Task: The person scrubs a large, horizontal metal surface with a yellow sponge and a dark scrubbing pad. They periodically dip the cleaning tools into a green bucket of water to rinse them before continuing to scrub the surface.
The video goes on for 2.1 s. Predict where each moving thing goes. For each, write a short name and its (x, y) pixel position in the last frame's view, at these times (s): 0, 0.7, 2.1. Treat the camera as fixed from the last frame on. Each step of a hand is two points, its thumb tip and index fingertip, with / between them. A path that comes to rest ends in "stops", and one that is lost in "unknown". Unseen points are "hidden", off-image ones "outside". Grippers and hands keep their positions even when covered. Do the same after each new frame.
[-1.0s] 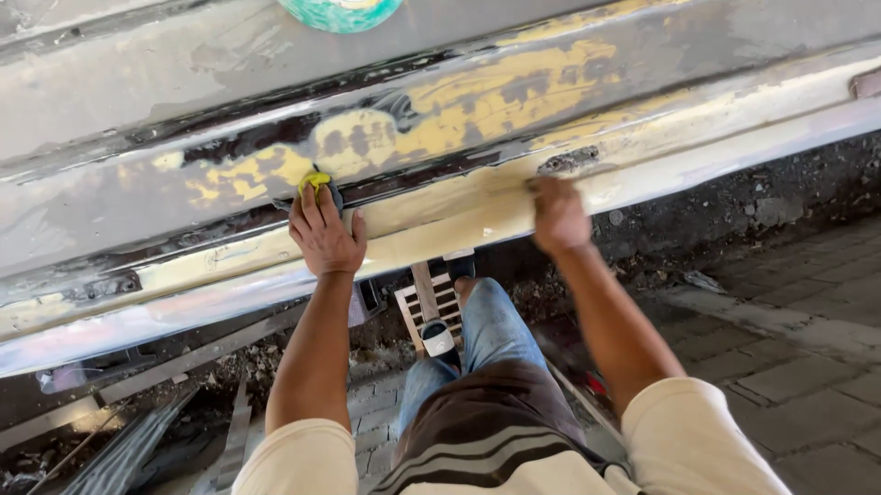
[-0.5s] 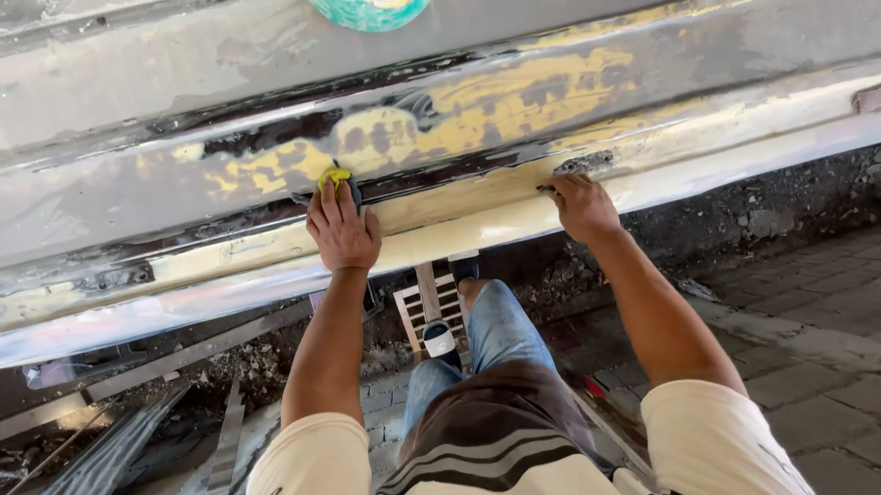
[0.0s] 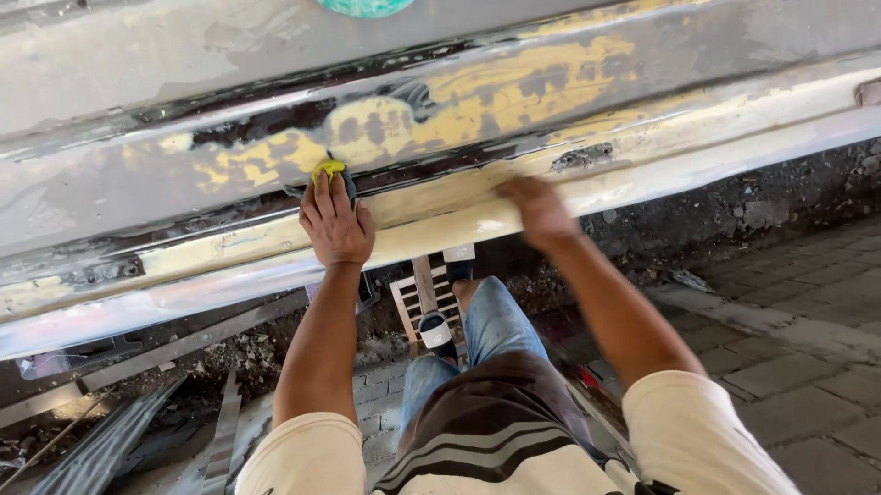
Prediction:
dark scrubbing pad: (509, 190) (558, 182) (414, 196)
right hand: (516, 198)/(497, 192) (551, 188)/(541, 178) (418, 212)/(406, 199)

